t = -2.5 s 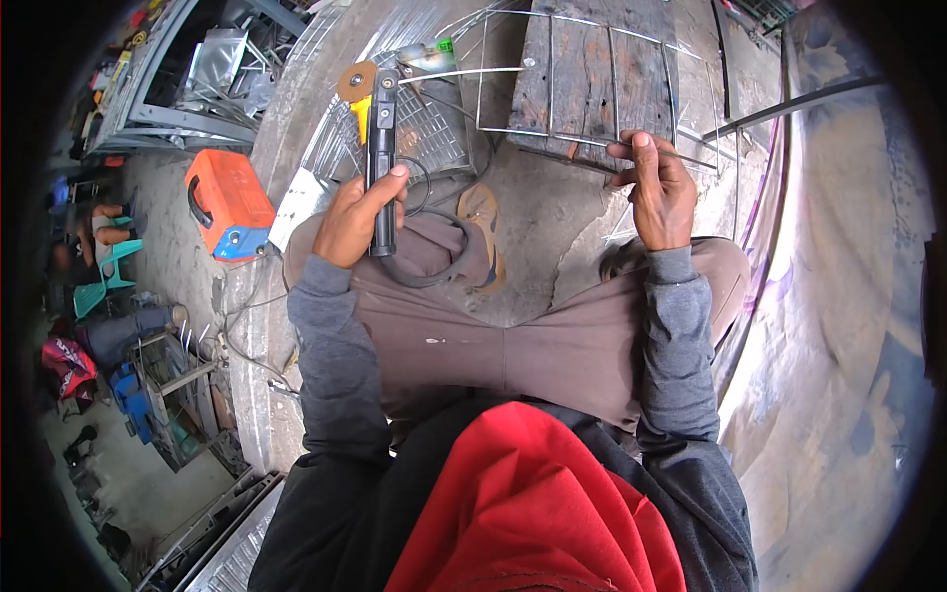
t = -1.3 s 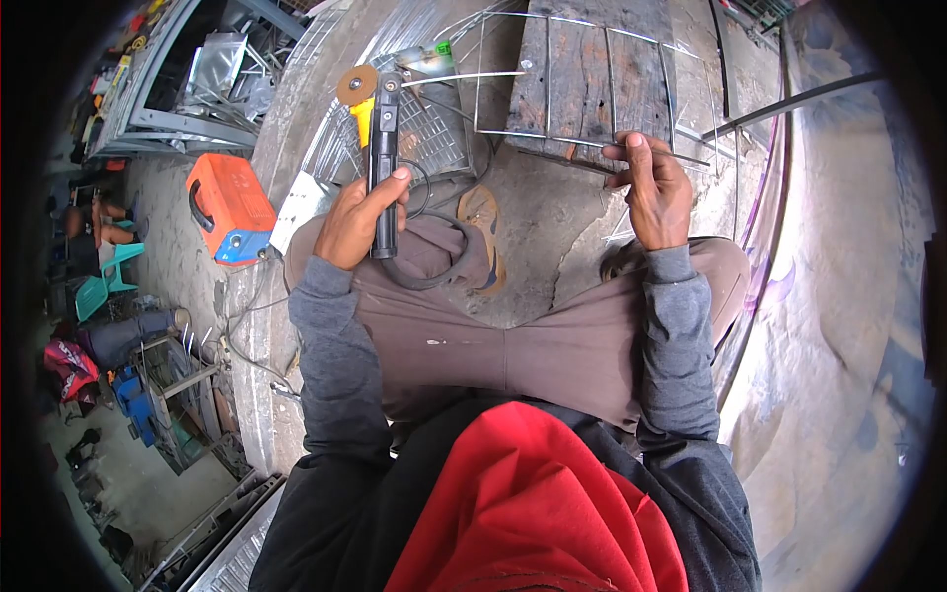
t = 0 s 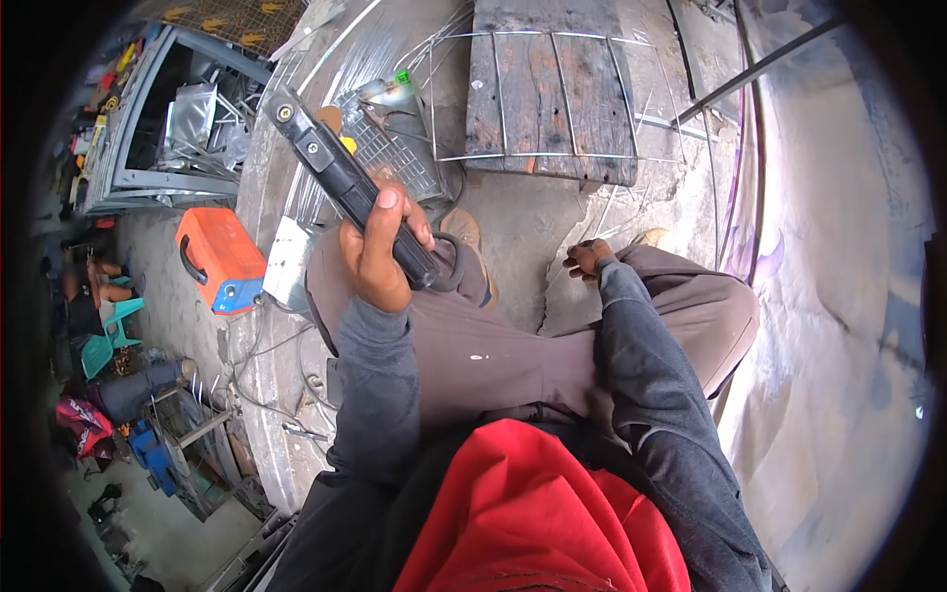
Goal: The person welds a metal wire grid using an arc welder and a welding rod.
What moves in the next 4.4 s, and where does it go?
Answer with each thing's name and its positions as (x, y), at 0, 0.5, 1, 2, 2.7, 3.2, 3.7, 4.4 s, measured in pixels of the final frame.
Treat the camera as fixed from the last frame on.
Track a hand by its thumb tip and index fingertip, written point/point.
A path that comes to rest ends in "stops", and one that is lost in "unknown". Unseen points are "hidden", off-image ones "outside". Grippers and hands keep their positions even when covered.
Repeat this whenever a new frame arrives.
black electrode holder with welding rod: (343, 181) (386, 140) (612, 229) (688, 246) (691, 231) (681, 249) (675, 258) (682, 253)
metal ground clamp: (376, 121) (376, 121) (376, 121) (376, 121) (376, 121) (347, 105) (300, 33) (496, 74)
left hand: (383, 191)/(401, 198) (434, 162)/(445, 178) (599, 288)/(571, 243) (396, 103)/(371, 130) (409, 102)/(389, 129) (349, 127)/(350, 130) (292, 61)/(306, 72) (485, 67)/(471, 65)
right hand: (569, 249)/(565, 257) (570, 245)/(572, 255) (596, 284)/(598, 248) (655, 242)/(670, 232) (657, 229)/(664, 223) (649, 259)/(664, 238) (648, 272)/(662, 251) (652, 264)/(655, 259)

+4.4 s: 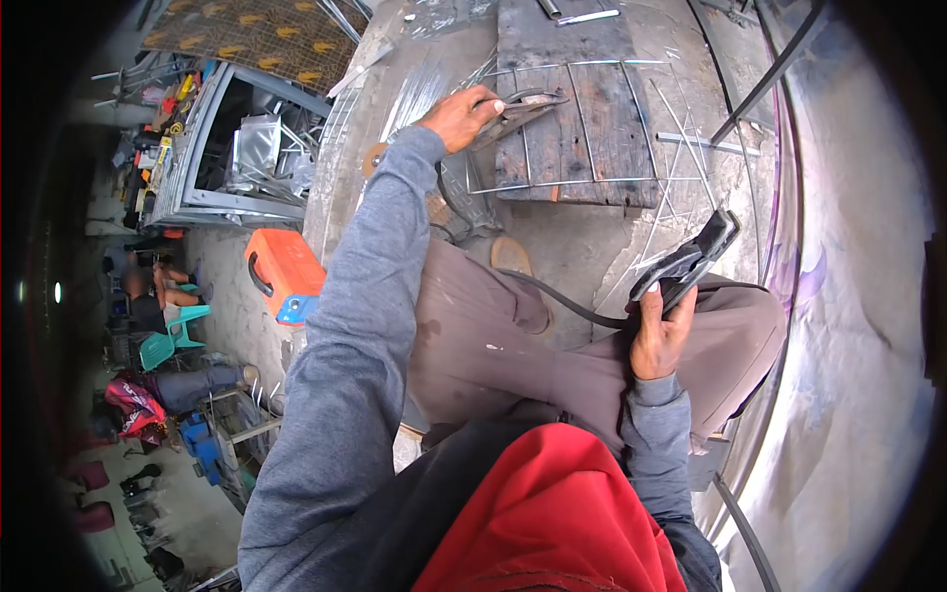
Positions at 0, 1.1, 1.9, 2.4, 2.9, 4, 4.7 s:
black electrode holder with welding rod: (687, 268) (679, 265) (672, 264) (642, 171) (673, 215) (633, 306) (632, 306)
left hand: (500, 106)/(492, 104) (494, 112)/(483, 110) (493, 115)/(484, 115) (492, 117)/(482, 116) (491, 118)/(482, 118) stops
right hand: (655, 281)/(661, 276) (649, 280)/(658, 271) (641, 281)/(649, 272) (620, 199)/(628, 204) (646, 239)/(650, 231) (618, 332)/(624, 319) (616, 332)/(624, 320)

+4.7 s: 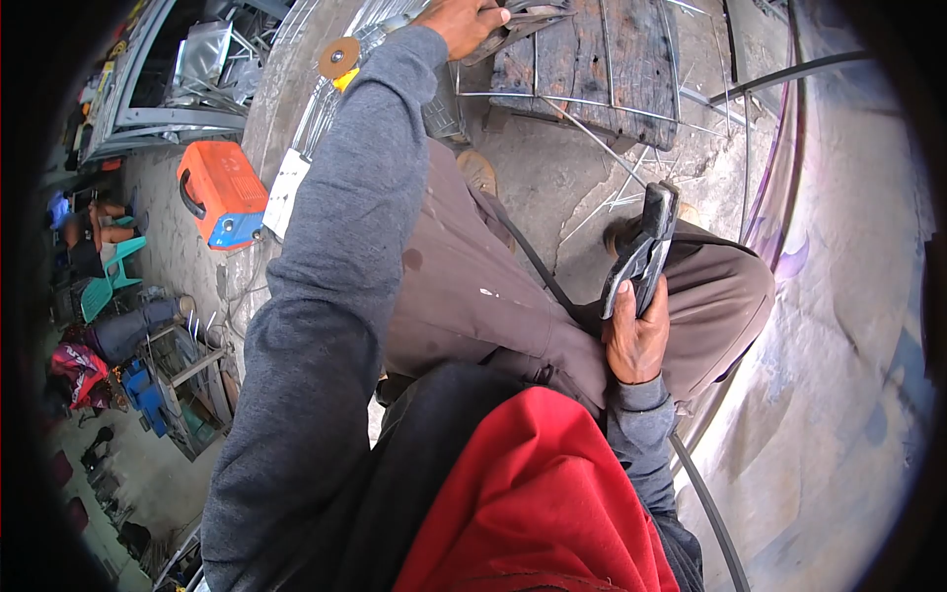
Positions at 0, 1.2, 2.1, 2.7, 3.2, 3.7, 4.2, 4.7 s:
black electrode holder with welding rod: (645, 255) (669, 150) (664, 149) (678, 155) (682, 159) (682, 154) (666, 156) (665, 152)
right hand: (625, 281)/(631, 268) (644, 168)/(647, 175) (640, 167)/(637, 178) (665, 169)/(650, 180) (677, 163)/(651, 169) (669, 169)/(649, 175) (642, 170)/(643, 179) (642, 169)/(636, 177)

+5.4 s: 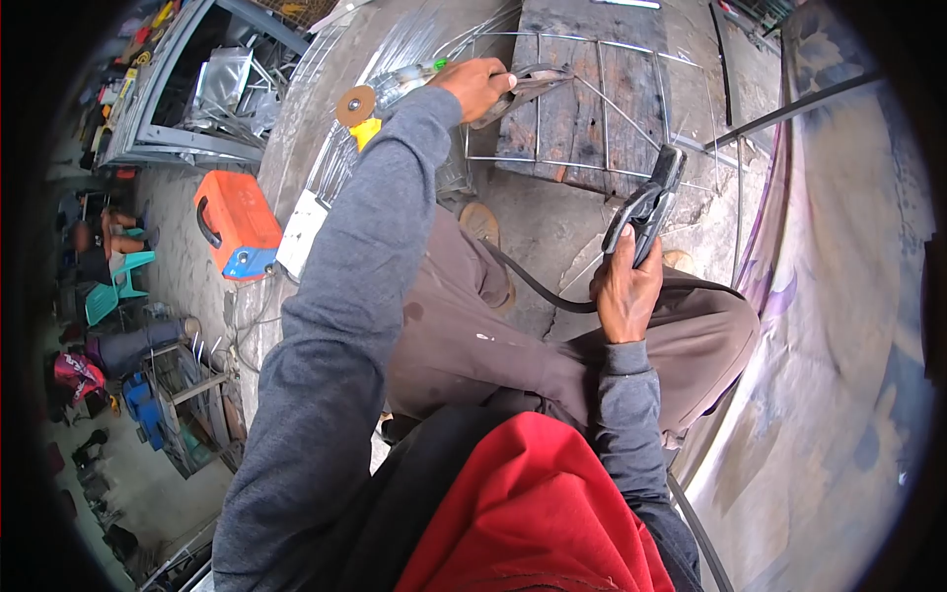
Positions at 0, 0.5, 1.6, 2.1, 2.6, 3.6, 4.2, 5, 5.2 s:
black electrode holder with welding rod: (650, 213) (657, 217) (623, 213) (625, 213) (652, 313) (621, 313) stops
right hand: (625, 230)/(618, 236) (640, 233)/(625, 236) (606, 232)/(621, 231) (606, 233)/(621, 232) (625, 330)/(635, 324) (602, 338)/(614, 332) stops

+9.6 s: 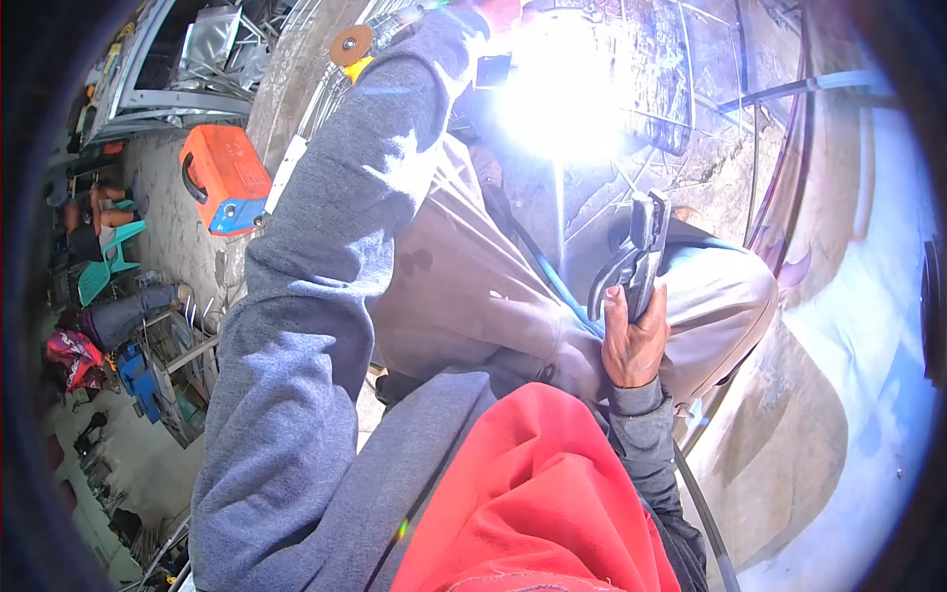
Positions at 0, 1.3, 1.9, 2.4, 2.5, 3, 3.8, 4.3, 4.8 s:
black electrode holder with welding rod: (639, 260) (638, 260) (644, 261) (637, 261) (637, 261) (647, 263) (643, 261) (665, 262) (728, 166)
metal ground clamp: hidden (560, 20) (560, 19) (560, 19) (560, 19) (560, 20) (559, 21) (559, 16) (541, 3)
right hand: (616, 288)/(633, 282) (618, 286)/(635, 279) (621, 286)/(635, 283) (617, 286)/(632, 282) (618, 286)/(633, 282) (623, 289)/(636, 283) (621, 287)/(636, 281) (632, 284)/(647, 279) (697, 183)/(696, 185)

